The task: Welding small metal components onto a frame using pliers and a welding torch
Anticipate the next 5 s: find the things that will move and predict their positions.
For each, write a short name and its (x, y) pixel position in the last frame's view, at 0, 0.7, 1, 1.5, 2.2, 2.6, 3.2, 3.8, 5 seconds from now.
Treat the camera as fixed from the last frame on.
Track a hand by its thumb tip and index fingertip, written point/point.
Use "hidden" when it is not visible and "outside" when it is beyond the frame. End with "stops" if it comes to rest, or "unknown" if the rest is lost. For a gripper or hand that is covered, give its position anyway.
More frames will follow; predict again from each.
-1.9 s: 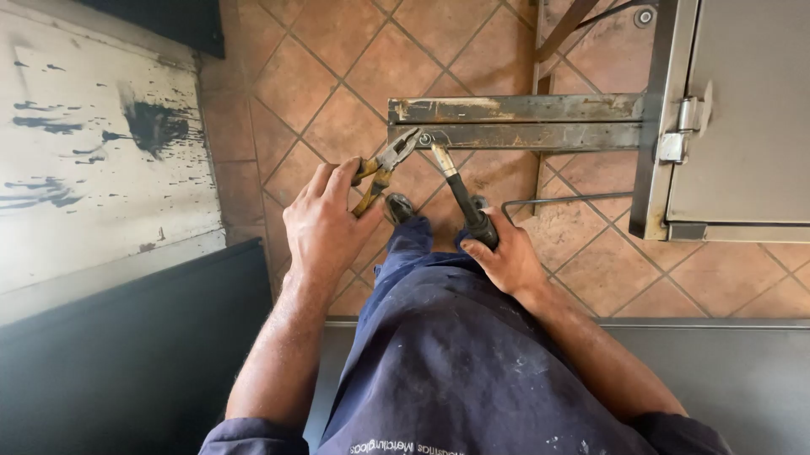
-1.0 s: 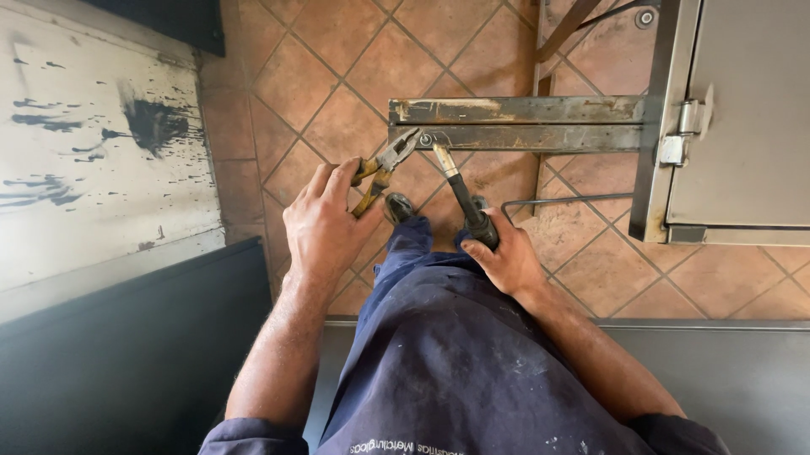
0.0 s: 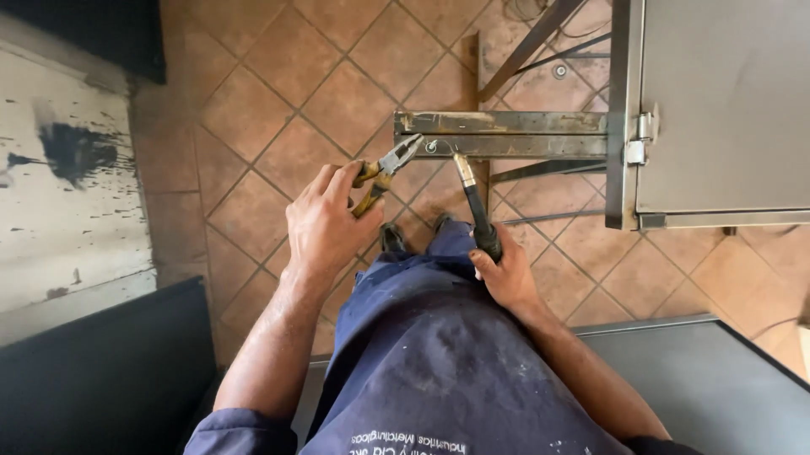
yellow-handled pliers: (383, 172) (391, 170) (394, 164) stops
black welding torch: (481, 219) (477, 215) (473, 215) (469, 216) (468, 216) (469, 216) (469, 217) (471, 217) (463, 214)
left hand: (385, 205)/(360, 167) (394, 204)/(368, 167) (396, 201)/(370, 160) (394, 191)/(373, 154) stops
right hand: (468, 248)/(478, 243) (471, 247)/(480, 236) (467, 246)/(476, 232) (464, 247)/(473, 234) (463, 246)/(471, 235) (465, 246)/(472, 235) (464, 249)/(471, 236) (467, 246)/(472, 235) (458, 246)/(467, 230)

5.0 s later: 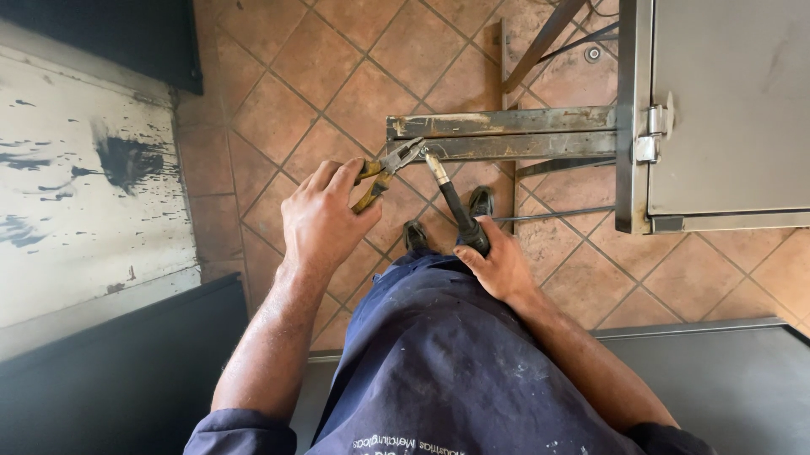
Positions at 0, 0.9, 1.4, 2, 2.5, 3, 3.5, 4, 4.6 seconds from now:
yellow-handled pliers: (385, 169) (381, 170) (378, 171) (381, 178) (356, 182) (360, 183) (375, 186) (377, 175) (372, 180)
black welding torch: (462, 216) (465, 218) (469, 216) (472, 231) (494, 220) (497, 211) (490, 213) (476, 219) (478, 221)
left hand: (382, 197)/(359, 163) (380, 204)/(357, 164) (382, 204)/(357, 165) (377, 211)/(374, 185) (357, 225)/(351, 190) (370, 212)/(356, 190) (382, 211)/(360, 184) (387, 203)/(362, 177) (382, 203)/(356, 182)
right hand: (455, 249)/(467, 232) (464, 243)/(476, 228) (460, 252)/(474, 236) (466, 277)/(479, 238) (479, 263)/(495, 238) (475, 247)/(491, 231) (470, 246)/(488, 233) (458, 249)/(472, 235) (462, 253)/(480, 236)

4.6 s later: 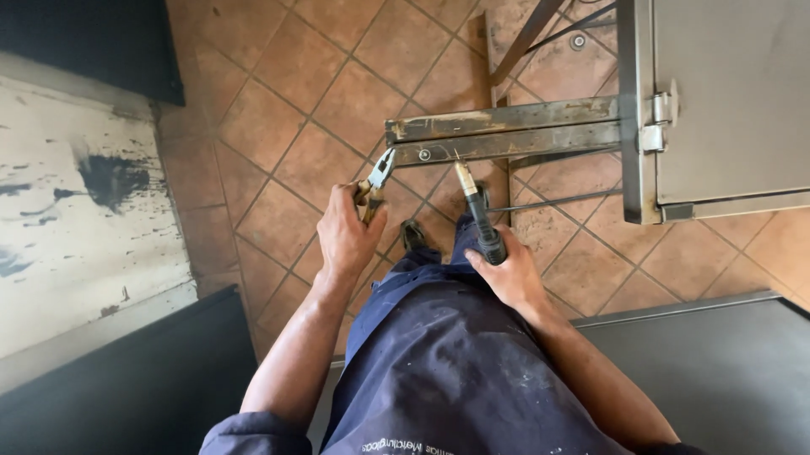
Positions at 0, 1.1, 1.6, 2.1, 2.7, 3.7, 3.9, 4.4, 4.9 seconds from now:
black welding torch: (482, 221) (482, 229) (480, 231) (480, 231) (479, 231) (458, 224) (459, 225) (465, 231) (459, 228)
left hand: (384, 210)/(356, 191) (380, 218)/(353, 186) (378, 212)/(353, 175) stops
right hand: (468, 255)/(485, 237) (467, 256)/(481, 240) (466, 258)/(480, 243) (466, 259)/(480, 244) (464, 259)/(479, 243) (448, 252)/(462, 235) (448, 253)/(461, 243) (456, 259)/(473, 242) (451, 255)/(465, 236)

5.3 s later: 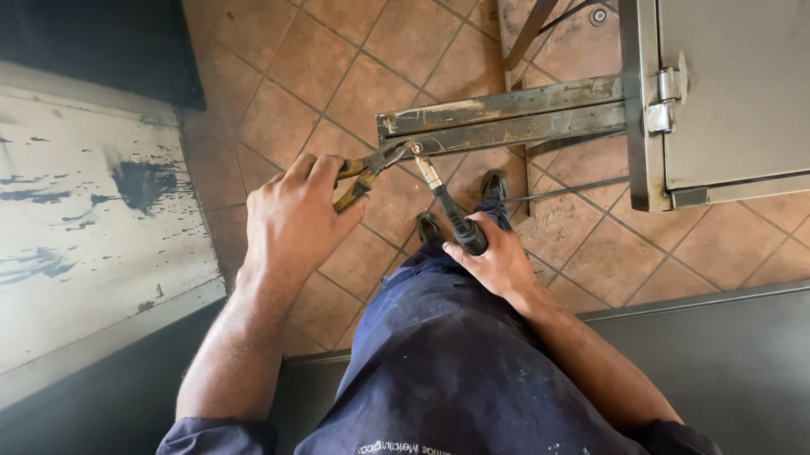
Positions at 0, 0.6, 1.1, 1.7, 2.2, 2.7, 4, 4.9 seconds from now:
yellow-handled pliers: (367, 169) (369, 169) (369, 166) (359, 165) (359, 156) (359, 112) (403, 192) (388, 202)
black welding torch: (457, 219) (458, 217) (457, 214) (484, 206) (543, 39) (471, 75) (457, 100) (457, 100)
small steel bolt: (416, 148) (416, 148) (416, 148) (408, 150) (413, 144) (424, 95) (503, 160) (466, 168)
short bent metal wire: hidden hidden hidden (399, 143) (407, 126) (417, 71) (459, 154) (445, 144)
left hand: (365, 201)/(337, 168) (369, 200)/(338, 168) (367, 196)/(333, 168) (358, 201)/(329, 167) (350, 193)/(326, 167) (357, 162)/(322, 120) (402, 225)/(414, 184) (387, 220)/(389, 217)
right hand: (452, 249)/(465, 229) (451, 246)/(465, 226) (450, 245)/(465, 226) (467, 237)/(485, 219) (489, 71)/(515, 64) (458, 35)/outside (510, 163)/(514, 150) (458, 183)/(465, 181)

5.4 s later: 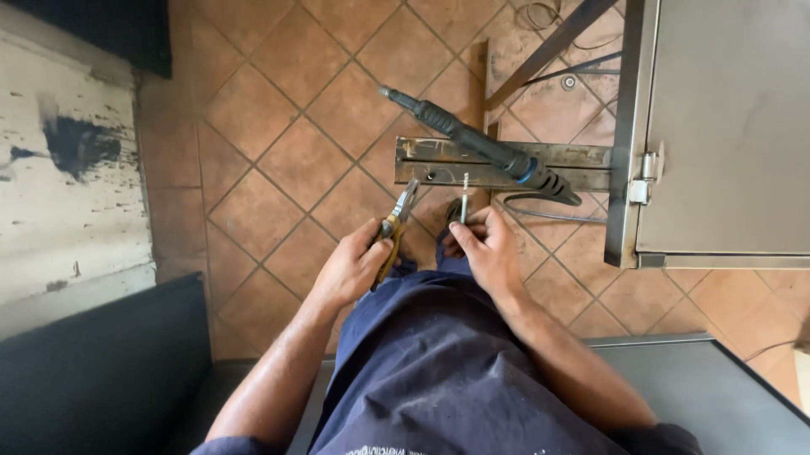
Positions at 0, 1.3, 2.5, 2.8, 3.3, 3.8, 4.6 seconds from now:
yellow-handled pliers: (392, 221) (420, 198) (378, 186) (368, 192) (360, 216) (358, 218) (396, 238)
small steel bolt: (464, 206) (450, 191) (467, 205) (475, 194) (412, 170) stops
short bent metal wire: (466, 181) (443, 169) (443, 163) (443, 163) (443, 163) (443, 163) hidden
left hand: (392, 244)/(395, 235) (415, 224)/(408, 202) (391, 216)/(390, 199) (384, 219)/(384, 205) (373, 237)/(373, 225) (370, 236)/(371, 225) (414, 256)/(409, 252)
right hand: (451, 224)/(459, 224) (451, 207)/(455, 207) (469, 216)/(470, 211) (471, 205)/(469, 198) (406, 173)/(416, 165) (454, 193)/(461, 185) (453, 185)/(455, 176)

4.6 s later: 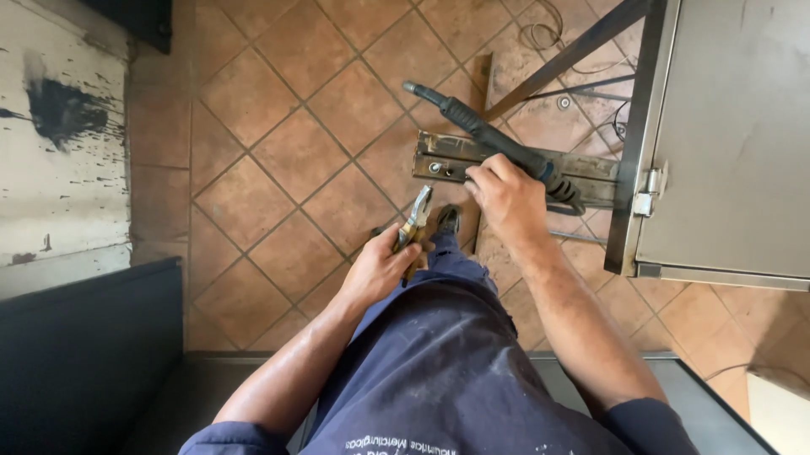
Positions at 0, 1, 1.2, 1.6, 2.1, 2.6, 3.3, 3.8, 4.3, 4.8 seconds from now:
yellow-handled pliers: (410, 230) (560, 262) (592, 266) (588, 272) (543, 282) (465, 172) (424, 168) (461, 142) (476, 127) (493, 126)
black welding torch: (491, 138) (491, 138) (491, 138) (491, 138) (491, 138) (491, 138) (505, 119) (492, 282) (473, 257) (469, 253)
short bent metal wire: hidden (618, 239) (655, 243) (639, 235) (571, 230) (541, 157) hidden hidden hidden hidden
left hand: (428, 249)/(421, 245) (562, 290)/(547, 260) (593, 292)/(578, 261) (598, 299)/(580, 266) (541, 310)/(538, 313) (380, 262)/(377, 159) (428, 187)/(403, 114) (467, 180)/(468, 93) (478, 166)/(493, 90) (497, 162)/(504, 83)
right hand: (469, 184)/(473, 175) (635, 245)/(640, 220) (669, 258)/(674, 228) (725, 235)/(725, 201) (572, 306)/(521, 273) (484, 190)/(473, 157) (510, 148)/(526, 122) (507, 312)/(500, 296) (478, 285)/(484, 274) (475, 281)/(483, 271)

